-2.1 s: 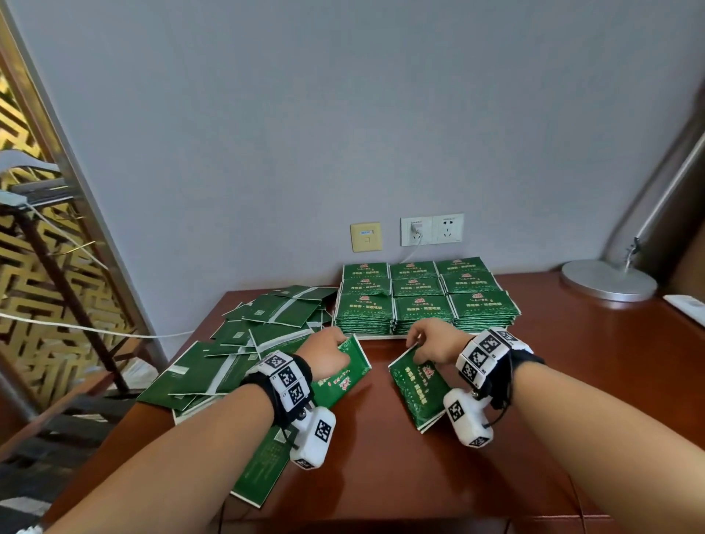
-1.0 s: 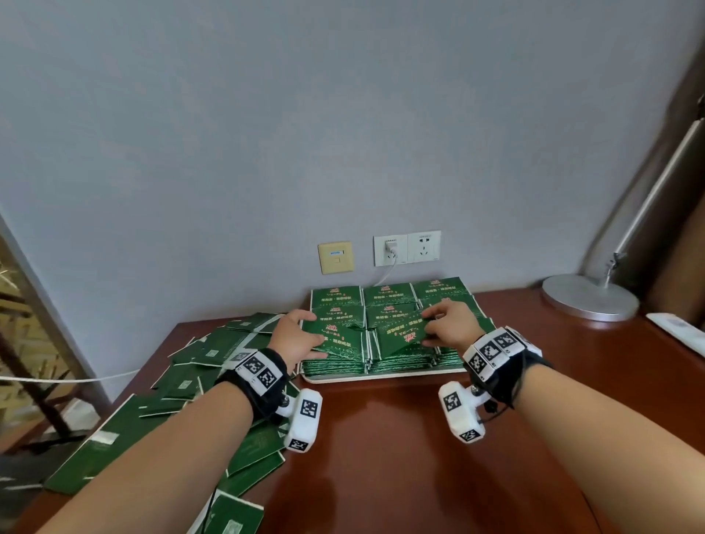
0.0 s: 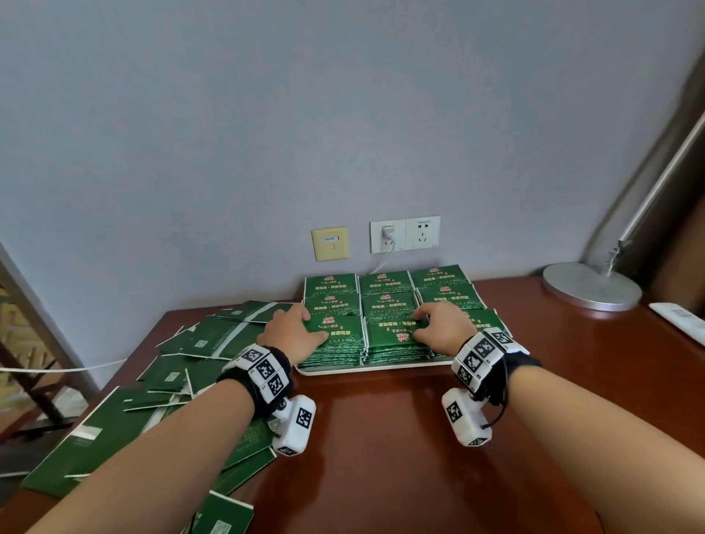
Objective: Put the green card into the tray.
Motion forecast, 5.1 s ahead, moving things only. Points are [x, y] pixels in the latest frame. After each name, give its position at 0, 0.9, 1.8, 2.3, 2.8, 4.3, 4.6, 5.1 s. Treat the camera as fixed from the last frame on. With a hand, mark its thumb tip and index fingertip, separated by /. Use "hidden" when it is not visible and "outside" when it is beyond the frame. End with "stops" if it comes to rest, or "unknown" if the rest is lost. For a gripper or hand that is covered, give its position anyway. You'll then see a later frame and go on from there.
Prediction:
green card: hidden hidden [167, 434] [167, 434] [166, 438] [164, 452] [204, 410] [309, 425]
green card: hidden hidden [226, 392] [222, 391] [224, 392] [294, 413] [346, 414] [391, 407]
left hand: [330, 334]/[311, 320] [269, 360]/[268, 350] [169, 435]/[160, 414] [163, 444]/[134, 422] [158, 449]/[127, 418] [127, 433]/[158, 393] [181, 400]/[214, 359] [279, 394]/[292, 354]
right hand: [416, 331]/[414, 317] [357, 344]/[352, 329] [247, 390]/[253, 368] [227, 389]/[248, 356] [226, 397]/[246, 353] [312, 382]/[300, 379] [368, 381]/[358, 379] [415, 378]/[406, 372]

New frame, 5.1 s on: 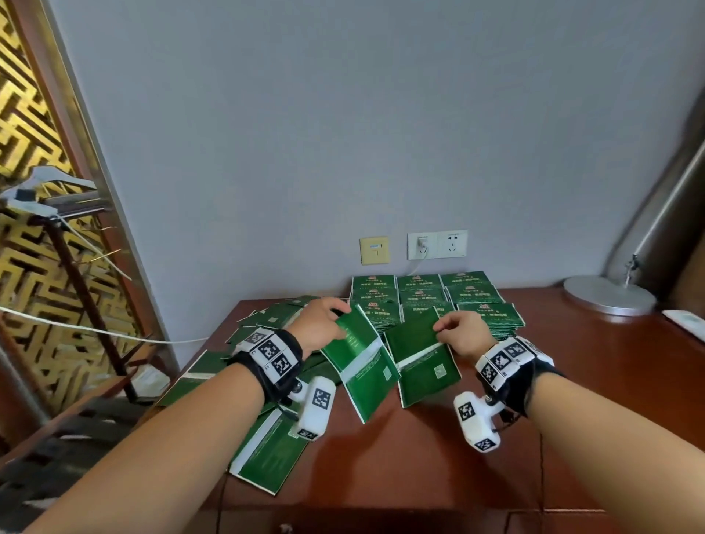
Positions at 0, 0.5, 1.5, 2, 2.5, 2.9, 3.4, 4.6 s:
green card: [360, 361] [364, 379] [375, 394] [376, 388] [381, 333] [374, 279] stops
green card: [421, 357] [445, 365] [438, 384] [440, 378] [440, 328] [434, 281] [421, 275] [416, 278]
left hand: [341, 336]/[350, 311] [352, 356]/[363, 348] [375, 396]/[360, 374] [372, 396]/[359, 373] [368, 332]/[368, 308] [361, 278]/[355, 263] [358, 273]/[359, 266] [363, 282]/[363, 272]
right hand: [440, 340]/[433, 334] [471, 352]/[460, 341] [452, 383]/[453, 359] [456, 384]/[456, 358] [455, 320]/[453, 302] [454, 277]/[451, 272] [440, 272]/[434, 265] [432, 277]/[429, 272]

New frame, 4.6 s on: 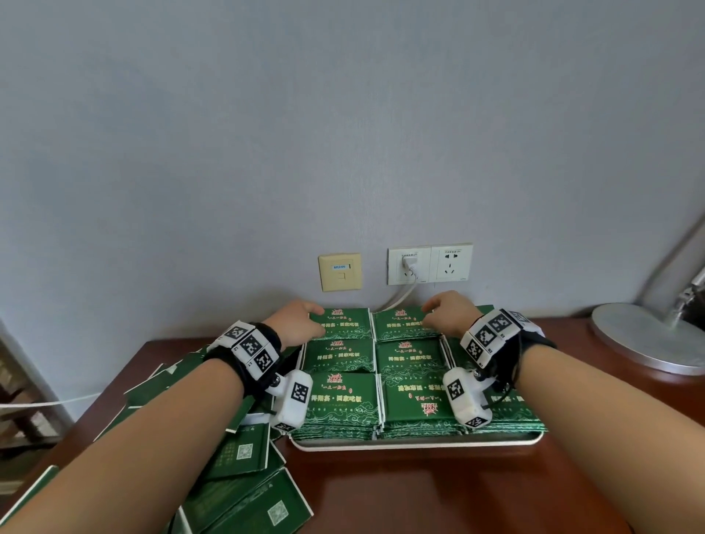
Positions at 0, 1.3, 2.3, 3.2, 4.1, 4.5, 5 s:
left hand: [322, 331]/[323, 311] outside/[124, 500] outside outside [188, 524]/[197, 502] outside [324, 506]/[324, 487]
right hand: [425, 323]/[421, 311] [262, 519]/[272, 472] outside/[282, 467] outside/[276, 491] outside outside/[478, 521] [433, 494]/[418, 457]

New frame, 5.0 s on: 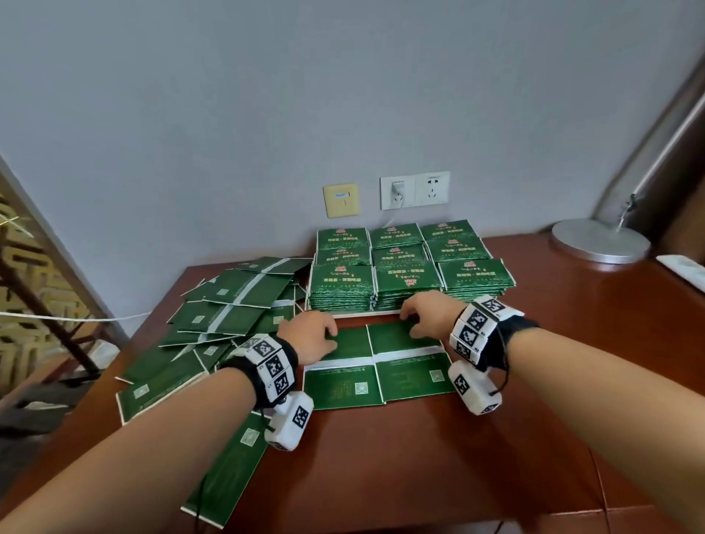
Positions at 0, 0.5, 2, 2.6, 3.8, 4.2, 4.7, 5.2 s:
green card: [342, 366] [342, 369] [344, 373] [348, 373] [402, 234] [401, 244] [407, 245] [409, 248]
green card: [410, 358] [408, 357] [425, 363] [426, 353] [462, 224] [452, 225] [448, 229] [443, 228]
left hand: [337, 342]/[336, 334] [333, 353]/[328, 325] [331, 379]/[321, 351] [329, 374]/[330, 348] [375, 233]/[381, 221] [383, 245]/[382, 238] [388, 244]/[387, 243] [397, 258]/[402, 254]
right hand: [412, 331]/[402, 314] [418, 336]/[408, 309] [447, 371]/[442, 348] [445, 358]/[438, 328] [484, 219]/[476, 206] [474, 225]/[465, 211] [466, 226]/[462, 215] [458, 233]/[455, 225]

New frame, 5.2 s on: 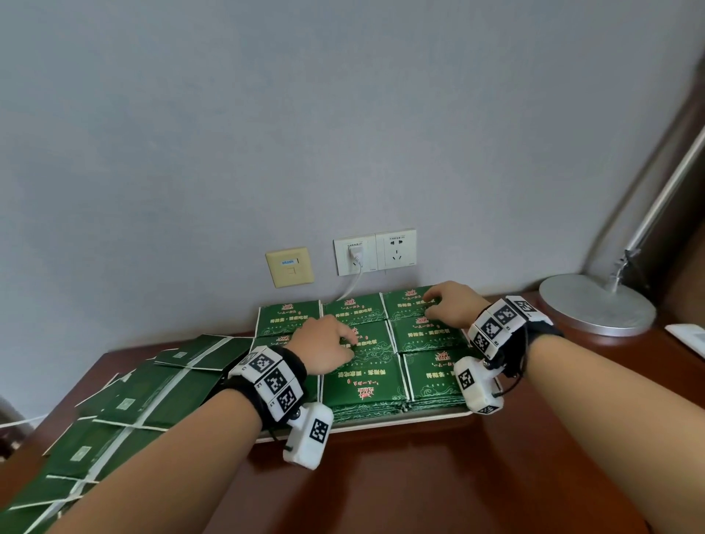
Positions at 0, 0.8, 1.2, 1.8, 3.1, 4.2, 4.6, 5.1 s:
green card: [363, 340] [352, 349] stops
green card: hidden hidden outside outside outside outside [281, 526] outside
green card: outside outside outside outside outside outside [375, 528] [392, 511]
left hand: [350, 351]/[359, 342] [217, 417]/[230, 397] outside/[81, 521] outside outside [281, 499]/[276, 526] [267, 532]/[271, 461] [237, 505]/[252, 494]
right hand: [427, 310]/[423, 297] [325, 387]/[324, 350] [190, 514]/[194, 478] outside outside/[217, 521] [376, 522]/[365, 459] [380, 523]/[377, 450] [410, 476]/[392, 455]

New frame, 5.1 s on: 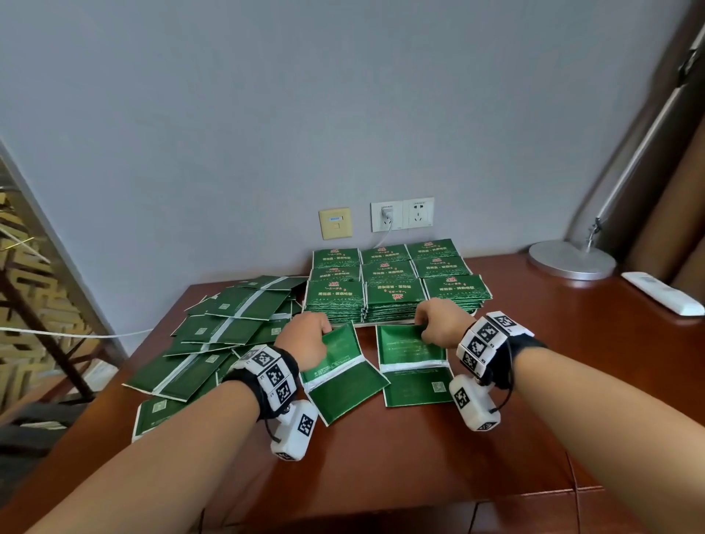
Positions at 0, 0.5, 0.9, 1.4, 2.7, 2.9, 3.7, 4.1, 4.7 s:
green card: [340, 372] [342, 383] [343, 379] [343, 370] [335, 265] [338, 268] [337, 269] stops
green card: [414, 364] [421, 381] [421, 381] [425, 368] [391, 257] [389, 262] [387, 264] [380, 267] [366, 274]
left hand: [319, 346]/[329, 340] [351, 370]/[344, 369] [338, 384]/[320, 358] [329, 376]/[329, 351] [317, 259]/[315, 249] [324, 265]/[322, 259] [323, 263]/[321, 261] [282, 278]/[282, 274] [176, 379]/[176, 366]
right hand: [428, 334]/[416, 326] [425, 380]/[426, 362] [430, 382]/[425, 349] [439, 367]/[432, 341] [403, 254]/[399, 242] [399, 259]/[399, 247] [397, 254]/[397, 242] [352, 264]/[352, 250] [264, 351]/[272, 339]

